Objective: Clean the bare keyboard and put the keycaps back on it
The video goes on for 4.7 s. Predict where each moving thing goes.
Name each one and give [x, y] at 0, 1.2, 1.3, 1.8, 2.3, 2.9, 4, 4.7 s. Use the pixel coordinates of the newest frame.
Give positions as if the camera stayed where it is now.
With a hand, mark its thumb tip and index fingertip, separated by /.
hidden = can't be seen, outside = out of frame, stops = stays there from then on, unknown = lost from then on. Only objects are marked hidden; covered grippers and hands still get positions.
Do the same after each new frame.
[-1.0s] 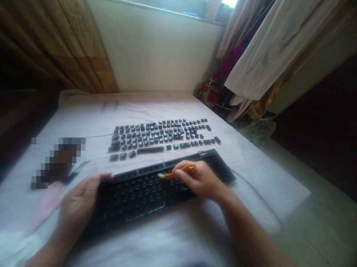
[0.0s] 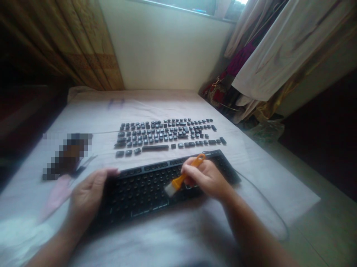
small orange-handled brush: [183, 177] [175, 181] [175, 175] [177, 188] [160, 197] [160, 190] [140, 198] [120, 195]
left hand: [105, 173]/[113, 173] [106, 172]/[114, 174] [106, 172]/[114, 174] [105, 172]/[113, 173] [102, 172]/[113, 173] [81, 168]/[101, 165] [102, 171]/[109, 161] [101, 172]/[110, 161]
right hand: [182, 168]/[183, 179] [174, 173]/[173, 183] [175, 172]/[174, 181] [175, 179]/[179, 192] [157, 194]/[158, 206] [159, 187]/[156, 197] [137, 194]/[138, 207] [118, 196]/[116, 201]

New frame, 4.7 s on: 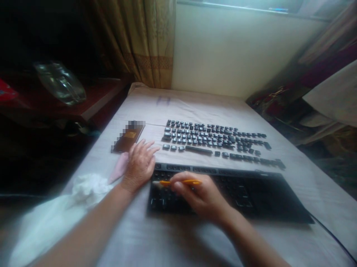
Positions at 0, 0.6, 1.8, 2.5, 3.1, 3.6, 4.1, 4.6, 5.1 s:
small orange-handled brush: [176, 183] [185, 179] [188, 189] [178, 183] [174, 185] [172, 196] [183, 185] [181, 190] [197, 198]
right hand: [176, 184]/[171, 187] [186, 178]/[181, 183] [186, 181]/[186, 194] [177, 178]/[177, 189] [173, 180]/[171, 191] [168, 188]/[171, 198] [179, 181]/[180, 193] [179, 189]/[178, 195] [191, 189]/[196, 201]

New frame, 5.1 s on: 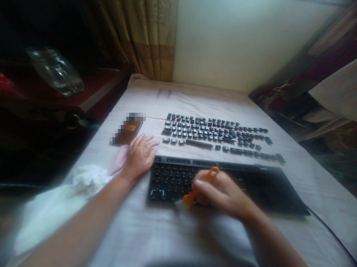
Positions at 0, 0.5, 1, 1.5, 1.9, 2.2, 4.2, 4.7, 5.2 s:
small orange-handled brush: [196, 189] [197, 183] [214, 165] [167, 164] [133, 167] stops
small pink cloth: [119, 158] [119, 158] [119, 158] [119, 158] [119, 158] [119, 158] [119, 158] [119, 158] [106, 173]
dark smartphone: [128, 130] [128, 130] [128, 130] [128, 130] [128, 130] [128, 130] [120, 119] [126, 126] [125, 127]
left hand: [153, 150]/[158, 145] [153, 149]/[158, 145] [163, 156]/[168, 148] [157, 166]/[160, 169] [126, 166]/[126, 169] [128, 140]/[128, 134] [129, 116]/[124, 115] [132, 126]/[127, 121] [122, 153]/[115, 153]
right hand: [191, 180]/[196, 192] [195, 179]/[200, 191] [214, 163]/[206, 163] [212, 167]/[202, 162] [209, 176]/[200, 176] [208, 177]/[199, 177] [201, 179]/[195, 184] [203, 181]/[200, 189] [203, 184]/[197, 187]

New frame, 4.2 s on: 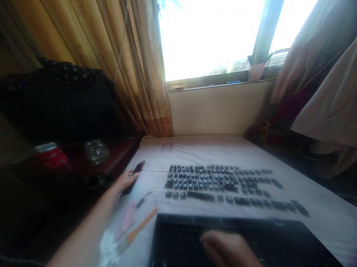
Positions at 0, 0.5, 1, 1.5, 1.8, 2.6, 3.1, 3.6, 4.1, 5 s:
small pink cloth: [128, 219] [128, 219] [119, 230] [120, 218] [160, 225] [203, 228] [205, 211] [209, 219] [205, 238] [199, 224]
dark smartphone: [133, 177] [137, 182] stops
left hand: [139, 173]/[136, 172] [141, 182]/[138, 178] [131, 212]/[125, 212] [131, 204]/[128, 204] [165, 211]/[167, 212] [196, 234]/[198, 236] [192, 217]/[190, 220] [198, 244]/[202, 236] [204, 239]/[203, 241] [201, 233]/[198, 238]
right hand: [205, 243]/[203, 252] [205, 246]/[205, 260] [205, 251]/[201, 257] [208, 246]/[203, 252] [209, 236]/[201, 229] [208, 227]/[206, 220] [211, 241]/[207, 222] [204, 238]/[197, 233] [206, 236]/[206, 241] [208, 238]/[199, 237]

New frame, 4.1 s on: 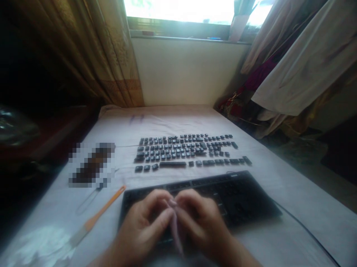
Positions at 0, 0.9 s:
small pink cloth: [175, 221] [168, 203]
right hand: [176, 206]/[176, 211] [178, 209]/[169, 211]

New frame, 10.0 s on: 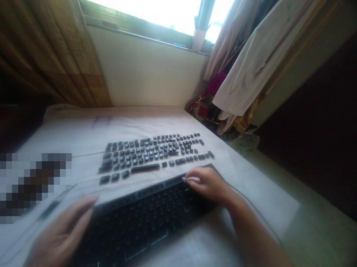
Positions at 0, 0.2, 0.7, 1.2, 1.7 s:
small pink cloth: [191, 179] [189, 182] [191, 188] [185, 189] [185, 191]
right hand: [188, 181]/[185, 182] [188, 183]/[184, 184] [191, 188]/[187, 191] [183, 189]/[179, 190] [183, 191]/[178, 192]

